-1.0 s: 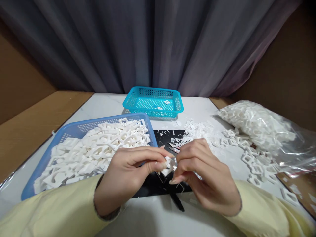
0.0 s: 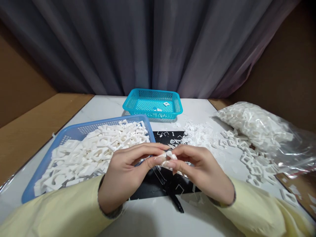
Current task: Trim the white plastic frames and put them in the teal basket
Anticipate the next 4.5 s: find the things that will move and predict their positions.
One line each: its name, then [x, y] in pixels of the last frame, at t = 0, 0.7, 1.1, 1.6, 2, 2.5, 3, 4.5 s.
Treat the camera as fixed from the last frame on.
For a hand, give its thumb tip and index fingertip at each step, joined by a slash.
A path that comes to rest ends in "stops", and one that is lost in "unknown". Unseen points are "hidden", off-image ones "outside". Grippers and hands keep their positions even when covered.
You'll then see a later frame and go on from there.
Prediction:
white plastic frame: [168, 160] [168, 160] [167, 160] [166, 166] [167, 168] [167, 172] [167, 173] [156, 160]
left hand: [161, 156]/[166, 157] [169, 161]/[167, 158] [169, 164]/[167, 158] [170, 171]/[167, 166] [169, 172]/[168, 155] [165, 174]/[167, 172] [165, 174]/[174, 170] [157, 161]/[161, 158]
right hand: [167, 164]/[167, 164] [170, 170]/[174, 168] [174, 164]/[175, 168] [176, 164]/[171, 169] [176, 163]/[182, 178] [172, 164]/[180, 181] [170, 164]/[176, 182] [176, 157]/[177, 151]

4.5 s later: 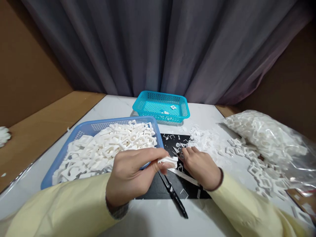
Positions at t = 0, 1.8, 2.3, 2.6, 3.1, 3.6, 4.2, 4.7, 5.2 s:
white plastic frame: [168, 161] [208, 178] hidden hidden hidden hidden hidden hidden hidden
red thread snips: [179, 154] hidden [192, 171] stops
white plastic frame: hidden hidden hidden hidden hidden hidden hidden [100, 140] [136, 135]
left hand: [169, 162]/[173, 159] [213, 182]/[211, 161] unknown
right hand: [182, 161]/[183, 155] [213, 195]/[208, 174] unknown

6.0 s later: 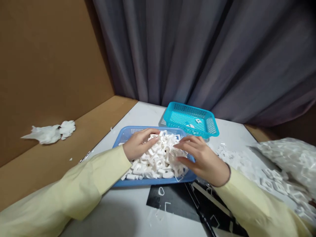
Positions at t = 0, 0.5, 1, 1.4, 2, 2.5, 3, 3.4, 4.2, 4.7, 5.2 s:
white plastic frame: hidden [169, 155] [192, 158] hidden hidden hidden hidden hidden hidden hidden hidden
white plastic frame: hidden hidden hidden hidden [194, 157] [234, 159] [242, 159] [236, 160] [228, 163] [223, 163] [228, 160]
left hand: [158, 138]/[161, 134] [162, 157]/[168, 142] [185, 155]/[191, 152] [148, 136]/[128, 150] [191, 145]/[194, 138] [241, 162]/[230, 165] [237, 147]/[240, 156] [235, 155]/[239, 162] [229, 159]/[229, 167] [224, 160]/[226, 169] [228, 159]/[230, 157]
right hand: [177, 159]/[173, 149] [176, 163]/[177, 155] [195, 164]/[195, 156] [169, 157]/[164, 152] [190, 158]/[185, 156] [246, 156]/[231, 158] [254, 163]/[247, 162] [246, 168]/[241, 154] [236, 166]/[232, 157] [232, 165]/[228, 157] [237, 162]/[238, 156]

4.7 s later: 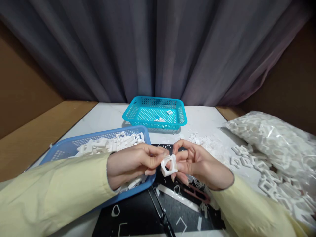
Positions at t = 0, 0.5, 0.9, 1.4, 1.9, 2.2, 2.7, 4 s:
white plastic frame: [169, 165] [174, 159] [173, 164] [172, 165] [172, 162] [171, 153] [172, 155] [172, 157]
left hand: [171, 160]/[172, 172] [174, 158]/[179, 154] [176, 163]/[176, 164] [174, 163]/[178, 169] [173, 164]/[175, 167] [171, 155]/[172, 164] [169, 155]/[169, 167] [168, 159]/[176, 164]
right hand: [176, 167]/[177, 155] [180, 162]/[185, 151] [181, 169]/[188, 157] [178, 163]/[183, 152] [179, 157]/[183, 153] [175, 159]/[175, 162] [179, 164]/[176, 161] [177, 162]/[176, 161]

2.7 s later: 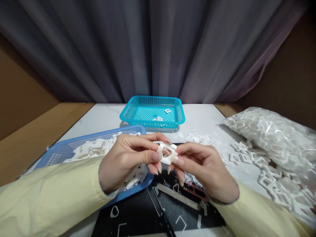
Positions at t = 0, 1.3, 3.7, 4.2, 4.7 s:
white plastic frame: hidden hidden hidden [101, 139] [127, 151]
left hand: [164, 153]/[164, 166] [164, 158]/[171, 163] [162, 220]/[153, 228] [170, 208]/[173, 207] [122, 137]/[133, 142]
right hand: [175, 162]/[171, 160] [173, 161]/[172, 160] [111, 153]/[100, 145] [97, 147]/[97, 145] [131, 149]/[128, 151]

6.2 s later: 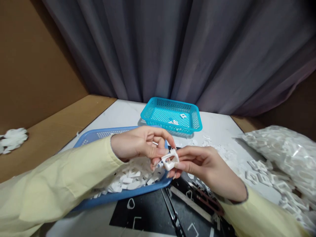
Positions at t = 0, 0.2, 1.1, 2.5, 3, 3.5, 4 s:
white plastic frame: [170, 159] [171, 160] [173, 161] [175, 167] [174, 167] [173, 166] [174, 171]
left hand: [172, 156]/[175, 147] [174, 159]/[174, 150] [178, 159]/[170, 148] [186, 166]/[180, 167] [185, 162]/[178, 167] [187, 164]/[173, 167] [186, 172]/[172, 172]
right hand: [176, 165]/[168, 162] [175, 165]/[168, 160] [175, 166]/[167, 159] [186, 161]/[194, 165] [188, 168]/[195, 174] [185, 202]/[195, 204] [212, 202]/[207, 198]

